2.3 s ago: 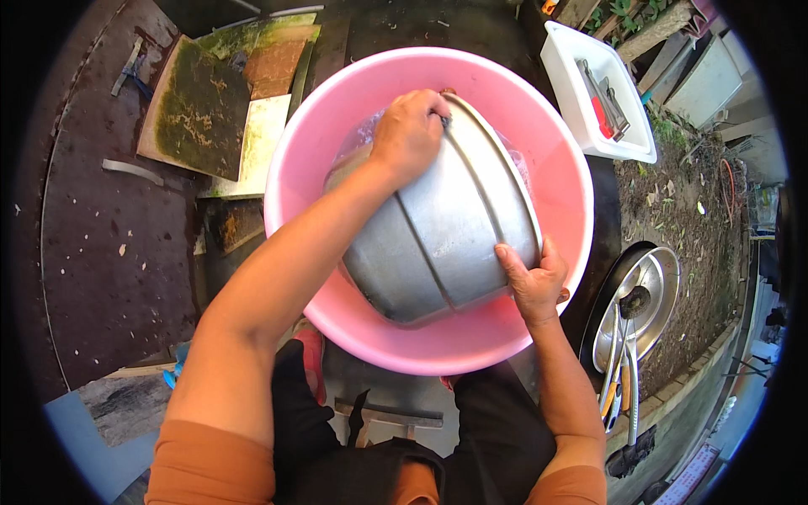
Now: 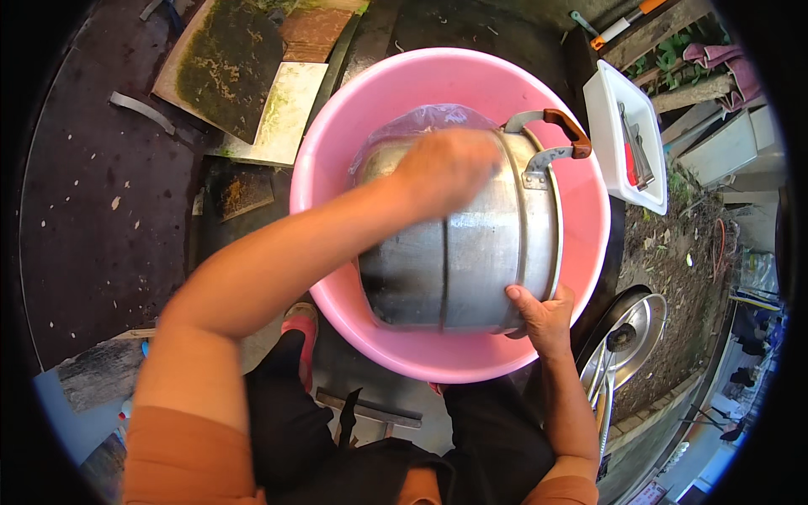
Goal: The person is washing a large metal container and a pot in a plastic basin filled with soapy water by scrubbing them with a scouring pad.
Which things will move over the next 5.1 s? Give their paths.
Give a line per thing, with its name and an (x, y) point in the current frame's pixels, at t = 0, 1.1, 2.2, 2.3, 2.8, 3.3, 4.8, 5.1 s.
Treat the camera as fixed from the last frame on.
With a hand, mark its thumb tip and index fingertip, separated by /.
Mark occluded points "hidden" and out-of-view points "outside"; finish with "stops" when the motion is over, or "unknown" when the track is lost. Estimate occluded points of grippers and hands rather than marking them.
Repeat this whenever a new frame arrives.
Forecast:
large steel pot with brown handles: (457, 227) (457, 230) (478, 238) (480, 234) (484, 237) stops
steel wool scouring pad: hidden (464, 155) (514, 236) (491, 150) (505, 154) hidden (474, 175) (473, 178)
left hand: (491, 184)/(496, 179) (457, 180)/(469, 170) (491, 244)/(512, 228) (488, 181)/(501, 169) (494, 180)/(510, 167) (491, 250)/(518, 233) (470, 211)/(460, 197) (469, 210)/(461, 197)
right hand: (511, 290)/(514, 290) (496, 325)/(502, 324) (495, 330)/(508, 322) (497, 326)/(508, 321) (495, 331)/(509, 321) (494, 331)/(506, 321) (497, 329)/(514, 316) (498, 330)/(515, 314)

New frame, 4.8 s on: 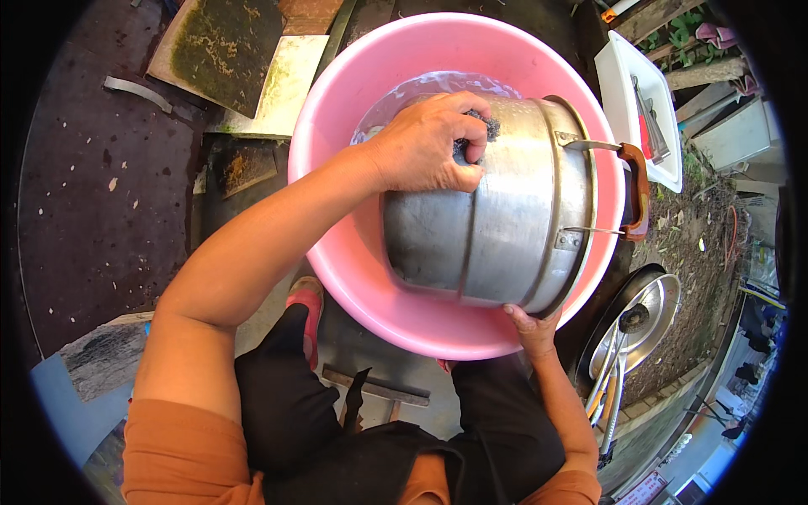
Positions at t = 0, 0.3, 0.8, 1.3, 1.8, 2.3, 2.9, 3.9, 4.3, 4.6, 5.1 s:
left hand: (472, 173)/(461, 157) (471, 172)/(461, 158) (472, 169)/(463, 158) (467, 164)/(465, 150) (483, 186)/(487, 181) (482, 202)/(482, 200) (504, 197)/(500, 194) (475, 185)/(474, 185) (466, 185)/(466, 185) (470, 176)/(472, 176) (472, 208)/(468, 208)
right hand: (505, 302)/(524, 288) (506, 303)/(524, 286) (506, 302)/(521, 294) (522, 287)/(528, 282) (532, 271)/(535, 270) (530, 278)/(532, 281) (527, 276)/(528, 277) (527, 276)/(528, 283) (524, 280)/(527, 287) stops

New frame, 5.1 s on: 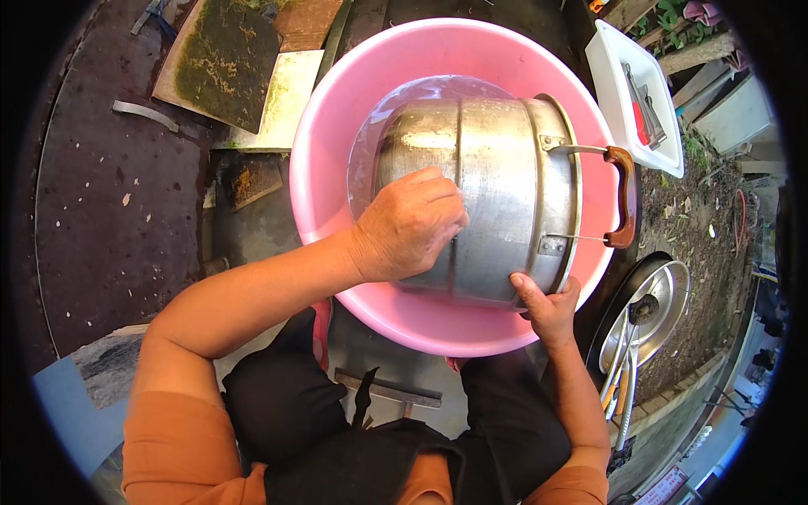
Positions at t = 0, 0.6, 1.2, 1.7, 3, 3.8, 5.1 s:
large steel pot with brown handles: (477, 199) (479, 195) (480, 191) (482, 184) (483, 184) (486, 181) (493, 192)
left hand: (458, 203)/(454, 203) (516, 207)/(520, 208) (525, 186)/(531, 194) (513, 250)/(514, 247) (455, 179)/(451, 178) (477, 125)/(463, 117) (532, 158)/(527, 143)
right hand: (517, 275)/(520, 283) (514, 274)/(516, 276) (513, 271)/(517, 279) (516, 261)/(519, 264) (514, 254)/(519, 262) (505, 263)/(511, 258) (517, 277)/(528, 278)

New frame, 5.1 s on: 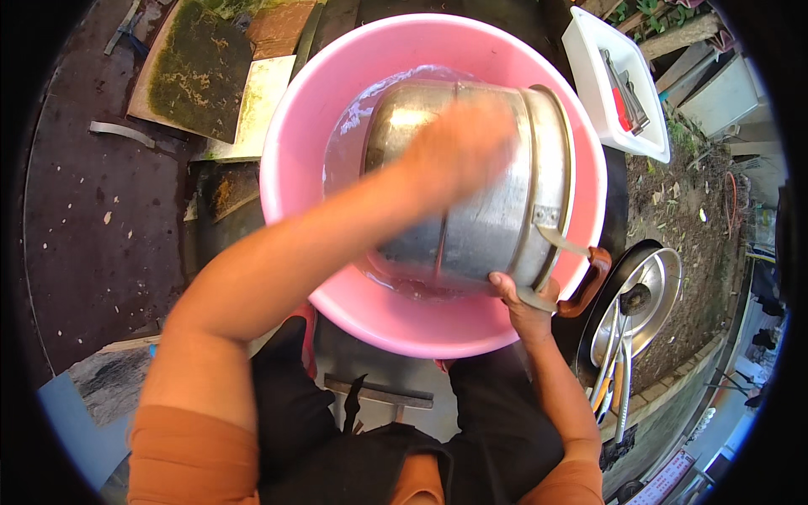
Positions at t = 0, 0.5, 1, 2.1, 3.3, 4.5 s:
large steel pot with brown handles: (467, 189) (469, 190) (473, 194) (480, 193) (482, 191) (487, 182)
steel wool scouring pad: hidden (501, 128) hidden (467, 101) (428, 104) hidden
left hand: (502, 152)/(496, 137) (506, 164)/(505, 149) (490, 252)/(489, 242) (478, 125)/(477, 97) (437, 110)/(427, 91) (453, 217)/(464, 199)
right hand: (495, 275)/(507, 275) (494, 285)/(507, 286) (496, 289)/(509, 279) (515, 287)/(531, 268) (528, 274)/(544, 252) (567, 171)/(579, 184)

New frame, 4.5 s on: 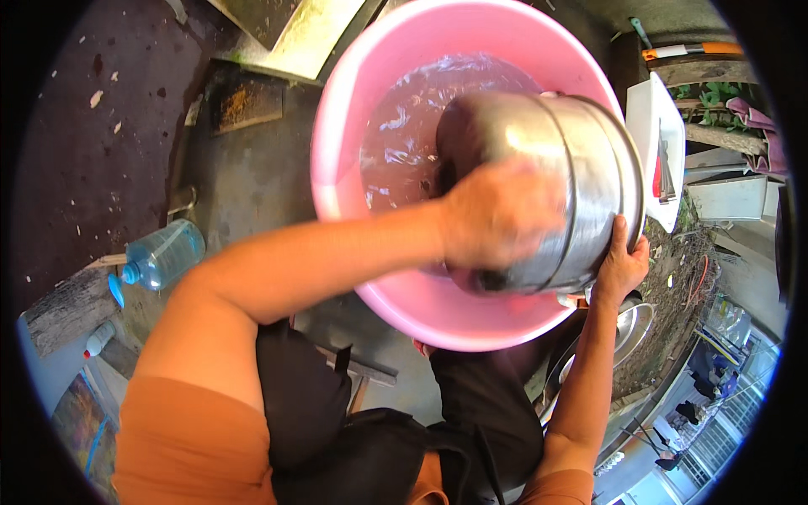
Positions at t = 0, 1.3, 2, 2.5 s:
steel wool scouring pad: hidden (537, 122) (528, 142) (518, 99)
left hand: (534, 225)/(552, 213) (532, 146)/(541, 136) (525, 150)/(527, 125) (528, 126)/(525, 105)
right hand: (618, 215)/(618, 227) (617, 227)/(611, 229) (595, 264)/(600, 260) (601, 240)/(602, 240)

